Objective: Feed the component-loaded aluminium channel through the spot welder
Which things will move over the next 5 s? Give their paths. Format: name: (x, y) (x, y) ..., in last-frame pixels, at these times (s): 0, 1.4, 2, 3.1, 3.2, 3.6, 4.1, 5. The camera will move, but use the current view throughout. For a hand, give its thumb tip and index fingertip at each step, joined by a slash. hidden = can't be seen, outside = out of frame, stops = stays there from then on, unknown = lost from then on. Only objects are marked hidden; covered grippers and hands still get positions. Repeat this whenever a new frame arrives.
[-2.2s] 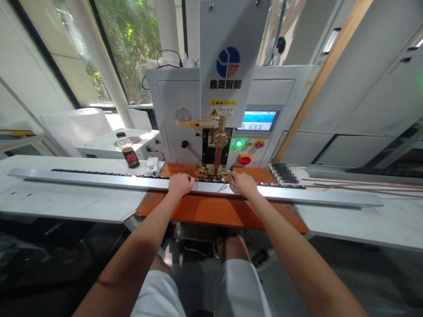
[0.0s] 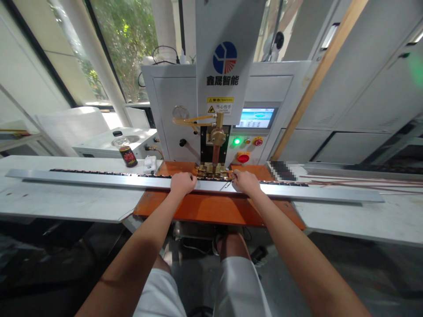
right hand: (232, 175)/(234, 175) (234, 175)/(235, 176) (235, 175)/(236, 176) (234, 174)/(235, 176) (234, 174)/(235, 176) (233, 170)/(234, 176) (229, 171)/(230, 176) (224, 171)/(224, 176)

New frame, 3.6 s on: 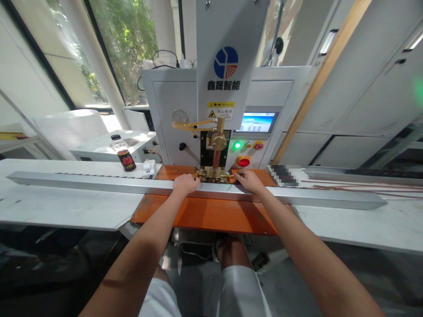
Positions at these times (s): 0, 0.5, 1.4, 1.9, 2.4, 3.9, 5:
left hand: (198, 178)/(191, 183) (198, 178)/(192, 183) (197, 178)/(191, 184) (197, 179)/(192, 184) (197, 178)/(192, 183) (189, 178)/(183, 182) (188, 177)/(182, 182)
right hand: (234, 174)/(234, 180) (229, 175)/(230, 180) (224, 176)/(224, 180) stops

